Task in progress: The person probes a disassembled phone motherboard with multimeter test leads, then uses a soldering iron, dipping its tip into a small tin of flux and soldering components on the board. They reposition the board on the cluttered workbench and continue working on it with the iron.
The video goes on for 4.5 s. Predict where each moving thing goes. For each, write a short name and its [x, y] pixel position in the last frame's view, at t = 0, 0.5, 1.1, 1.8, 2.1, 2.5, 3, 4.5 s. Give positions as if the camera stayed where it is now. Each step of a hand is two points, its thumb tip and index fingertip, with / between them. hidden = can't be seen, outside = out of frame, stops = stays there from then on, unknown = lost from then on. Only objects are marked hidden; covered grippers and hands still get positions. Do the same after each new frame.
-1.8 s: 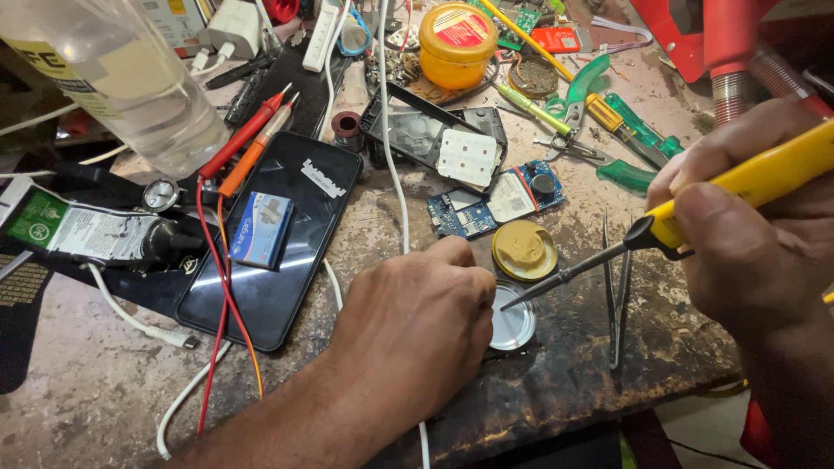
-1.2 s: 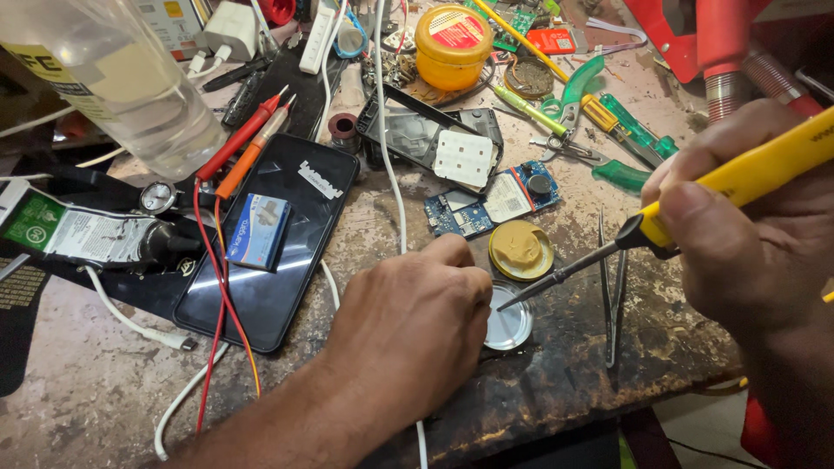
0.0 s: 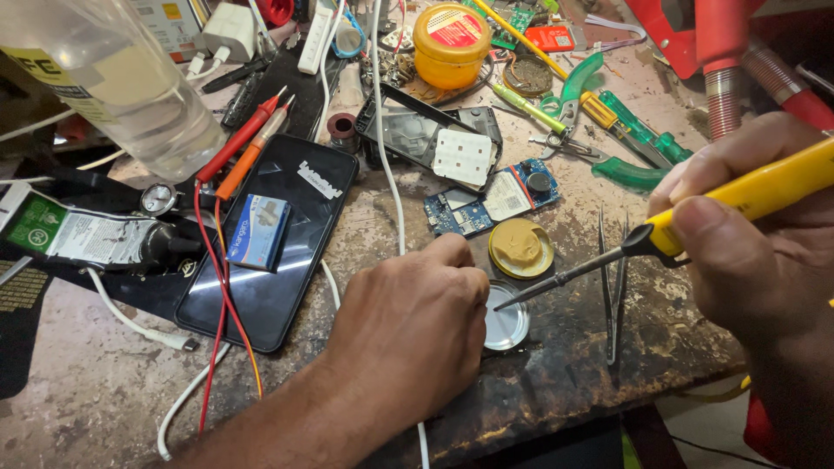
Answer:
yellow soldering iron: [691, 220] [710, 218] [699, 221] [691, 224] [698, 221] [687, 224] [691, 222] [717, 215]
right hand: [690, 203]/[700, 195] [716, 192]/[724, 185] [710, 199]/[722, 194] [699, 206]/[710, 198] [706, 199]/[717, 192] [697, 205]/[708, 198] [700, 206]/[710, 198] [750, 210]/[737, 210]

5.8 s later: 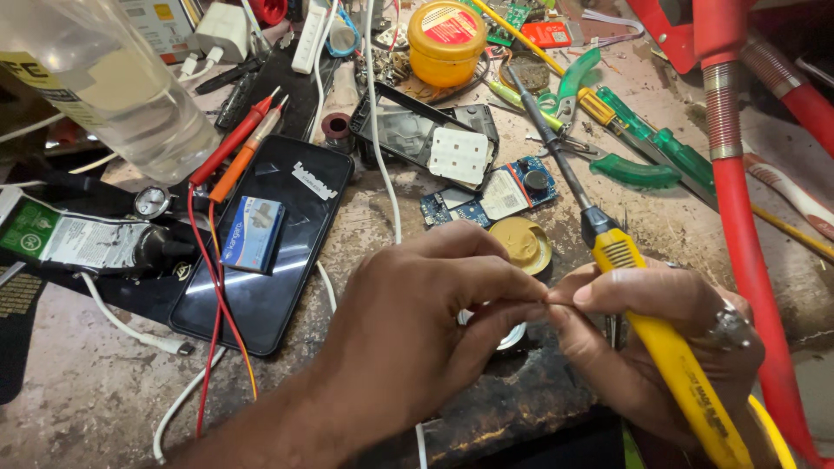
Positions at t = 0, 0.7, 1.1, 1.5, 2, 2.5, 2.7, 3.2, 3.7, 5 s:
yellow soldering iron: [623, 267] [668, 255] [639, 269] [617, 256] [674, 265] [793, 376] [781, 368] [749, 353] [733, 337] [724, 310]
left hand: [528, 314]/[538, 294] [516, 293]/[503, 303] [521, 292]/[507, 302] [520, 301]/[521, 291] [466, 310]/[457, 315] [467, 315]/[458, 313] [473, 315]/[464, 316] stops
right hand: [562, 319]/[598, 292] [574, 324]/[644, 278] [547, 314]/[607, 291] [554, 308]/[595, 281] [635, 286]/[670, 243] [773, 355]/[769, 332] [790, 362]/[777, 346] [790, 368]/[776, 325] [759, 331]/[751, 322] [754, 296]/[744, 296]

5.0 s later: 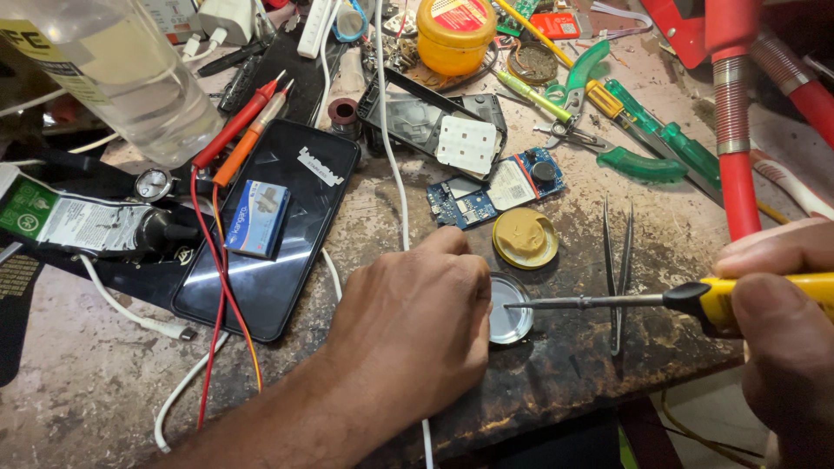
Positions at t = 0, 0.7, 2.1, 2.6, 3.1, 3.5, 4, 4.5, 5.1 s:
yellow soldering iron: [732, 302] [729, 290] [730, 289] [728, 285] [730, 289] [767, 290] [743, 270] [717, 269] [713, 265]
left hand: [482, 308]/[472, 304] [477, 312]/[464, 308] [487, 310]/[469, 313] [482, 310]/[467, 313] [479, 308]/[464, 306] [486, 293]/[476, 294] [562, 320]/[573, 291] [562, 347]/[582, 308] [565, 316]/[575, 289]
right hand: [764, 288]/[751, 289] [757, 266]/[747, 278] [755, 257]/[746, 275] [749, 254]/[745, 264] [754, 263]/[749, 279] [772, 281]/[767, 280] [657, 315]/[706, 288] [615, 324]/[708, 295] [605, 320]/[698, 292]

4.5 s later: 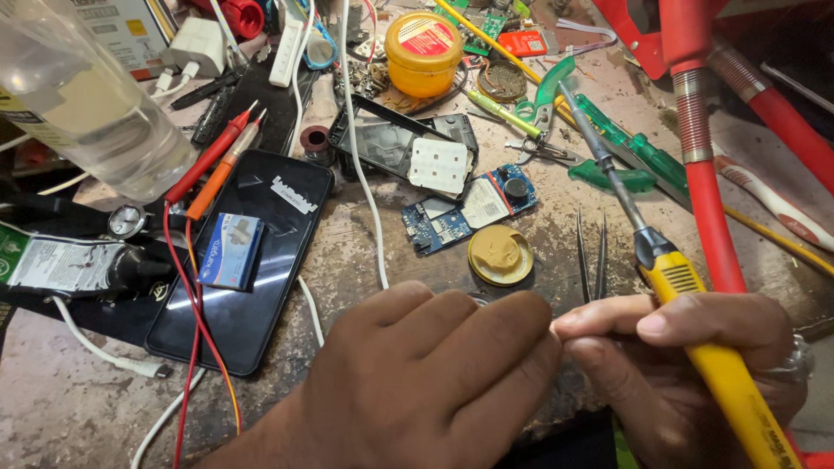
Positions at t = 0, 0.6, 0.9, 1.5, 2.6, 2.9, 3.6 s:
yellow soldering iron: [678, 283] [673, 279] [698, 273] [676, 272] [653, 264] [632, 255] [624, 250]
left hand: [523, 373]/[539, 334] [525, 342]/[533, 314] [514, 365]/[534, 319] [517, 347]/[533, 314] [510, 312]/[501, 317] [502, 309]/[493, 307] [498, 308]/[489, 306]
right hand: [586, 341]/[670, 309] [575, 337]/[660, 307] [584, 340]/[676, 282] [583, 349]/[666, 308] [537, 340]/[630, 289] [542, 332]/[605, 280] [547, 319]/[612, 275]

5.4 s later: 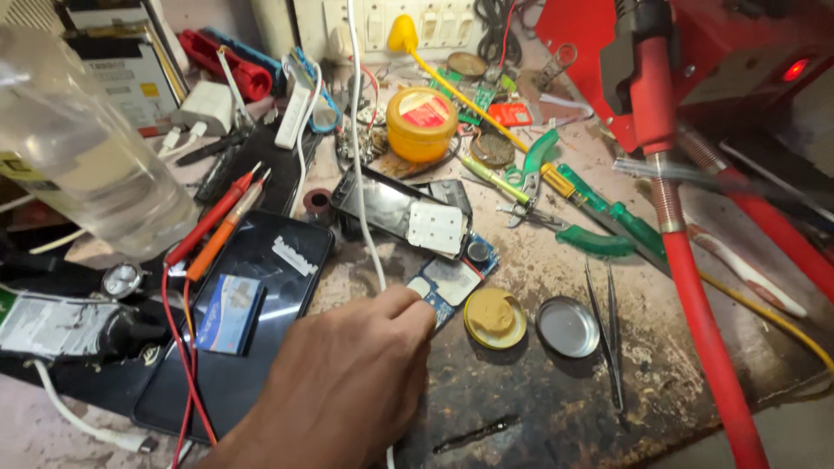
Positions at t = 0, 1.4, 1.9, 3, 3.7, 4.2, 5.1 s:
yellow soldering iron: [782, 195] [607, 61] stops
metal tweezers: [607, 339] [605, 325] [634, 318] [545, 335] [507, 349] [489, 343] [490, 350]
left hand: [418, 349]/[408, 344] [431, 336]/[412, 336] [458, 383]/[453, 373] [469, 399]/[461, 392] [415, 353]/[400, 358] [406, 361]/[391, 370] [405, 359]/[392, 365]
right hand: outside/[829, 178] [598, 360]/[615, 329] [644, 342]/[639, 301] [575, 356]/[578, 334] [540, 369]/[542, 343] [519, 364]/[518, 346] [521, 382]/[512, 364]

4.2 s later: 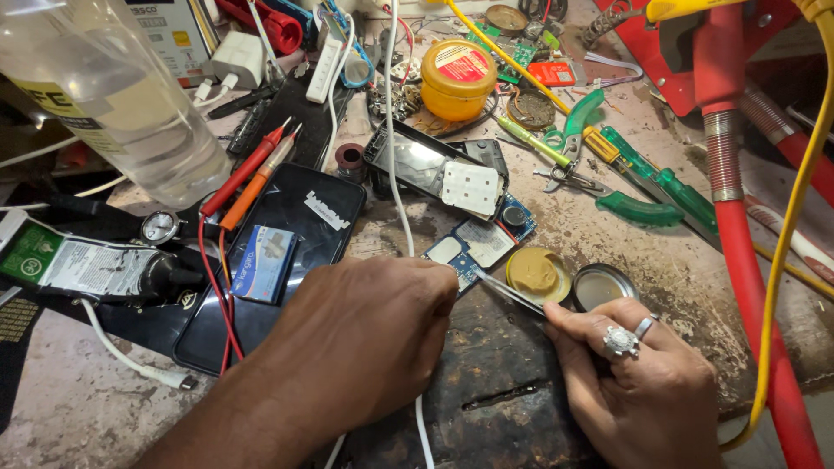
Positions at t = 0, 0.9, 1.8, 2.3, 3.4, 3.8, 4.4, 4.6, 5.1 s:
yellow soldering iron: [666, 8] [666, 8] [666, 8] [684, 3] [687, 386] [676, 370] [683, 355] [685, 347] [688, 344]
metal tweezers: [528, 302] [527, 309] [658, 275] stops
left hand: [439, 318]/[424, 326] [439, 314]/[426, 320] [454, 307]/[431, 316] [453, 291]/[434, 288] [456, 305]/[432, 240] stops
right hand: [554, 328]/[554, 309] [555, 346]/[548, 326] [622, 195]/[704, 112] outside [743, 390]/[718, 356] [719, 375]/[712, 347] [699, 340]/[690, 322] stops

